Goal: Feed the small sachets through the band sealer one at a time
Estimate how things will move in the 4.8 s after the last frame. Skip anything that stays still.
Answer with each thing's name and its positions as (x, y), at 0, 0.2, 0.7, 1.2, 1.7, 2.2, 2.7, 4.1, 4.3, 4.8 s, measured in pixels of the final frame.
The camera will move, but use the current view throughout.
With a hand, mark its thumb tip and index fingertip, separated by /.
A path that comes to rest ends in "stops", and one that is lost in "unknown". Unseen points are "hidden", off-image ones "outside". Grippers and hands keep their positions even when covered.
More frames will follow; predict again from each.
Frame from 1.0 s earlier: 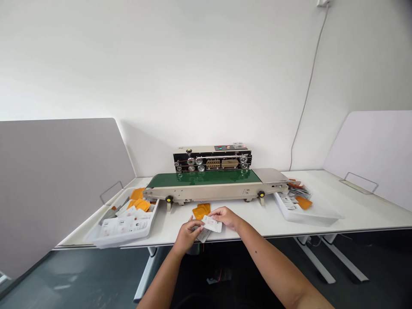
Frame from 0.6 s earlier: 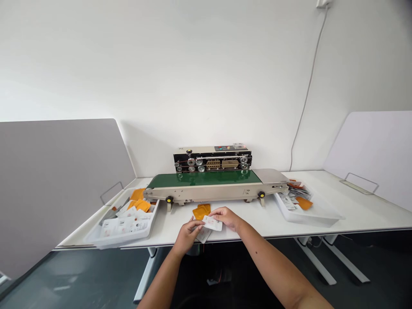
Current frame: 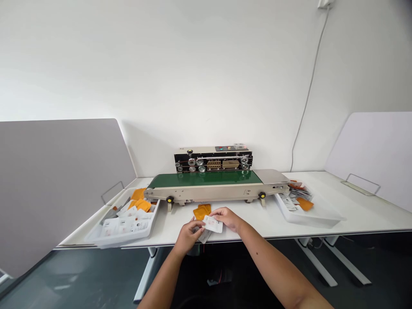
white printed sachet: (213, 224) (212, 224) (208, 220) (209, 217) (209, 227) (208, 208) hidden (225, 167) stops
right hand: (213, 218)/(210, 216) (213, 221)/(209, 216) (216, 222)/(211, 218) (215, 213)/(215, 211) (213, 217)/(211, 215) (211, 210)/(210, 210) unknown

